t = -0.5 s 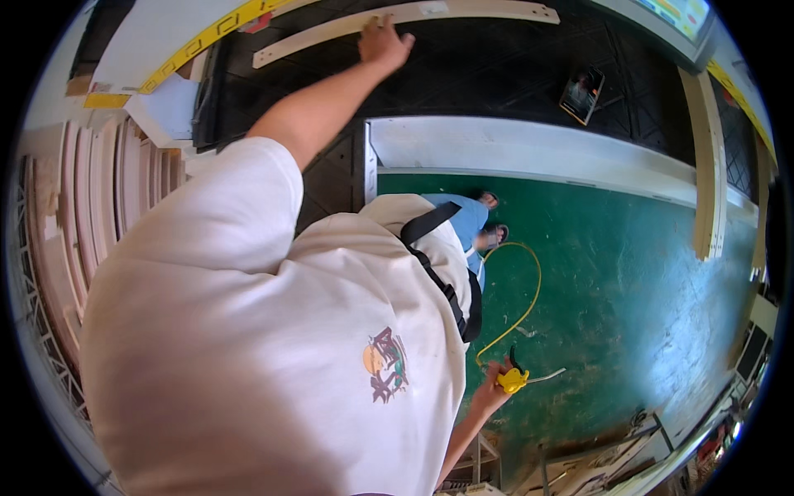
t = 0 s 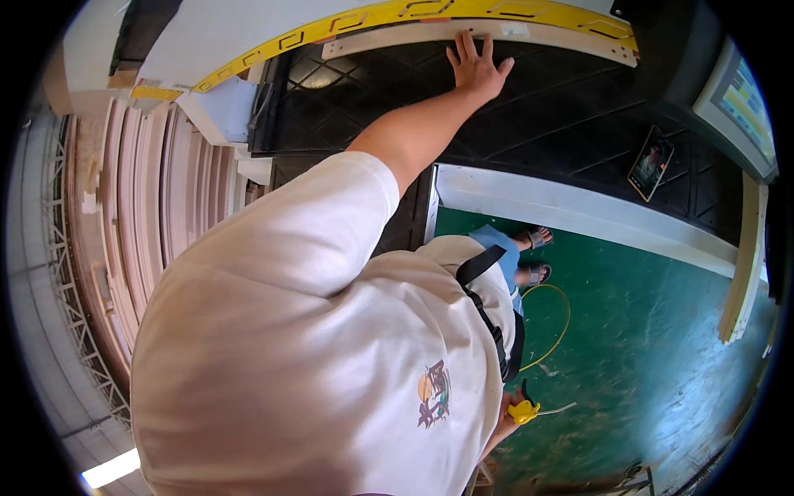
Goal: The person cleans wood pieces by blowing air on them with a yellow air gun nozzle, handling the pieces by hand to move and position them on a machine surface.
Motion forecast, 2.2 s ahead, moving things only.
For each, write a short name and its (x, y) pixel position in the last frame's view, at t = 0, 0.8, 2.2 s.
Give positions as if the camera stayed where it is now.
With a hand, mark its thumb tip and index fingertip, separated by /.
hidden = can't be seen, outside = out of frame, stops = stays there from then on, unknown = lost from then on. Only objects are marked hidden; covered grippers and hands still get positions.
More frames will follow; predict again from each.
yellow air gun with hose: (524, 410) (589, 373) (459, 62)
left hand: (511, 61)/(486, 33) (510, 43)/(486, 19) (469, 153)/(465, 132)
right hand: (507, 395)/(517, 390) (559, 382)/(567, 364) (428, 139)/(433, 114)

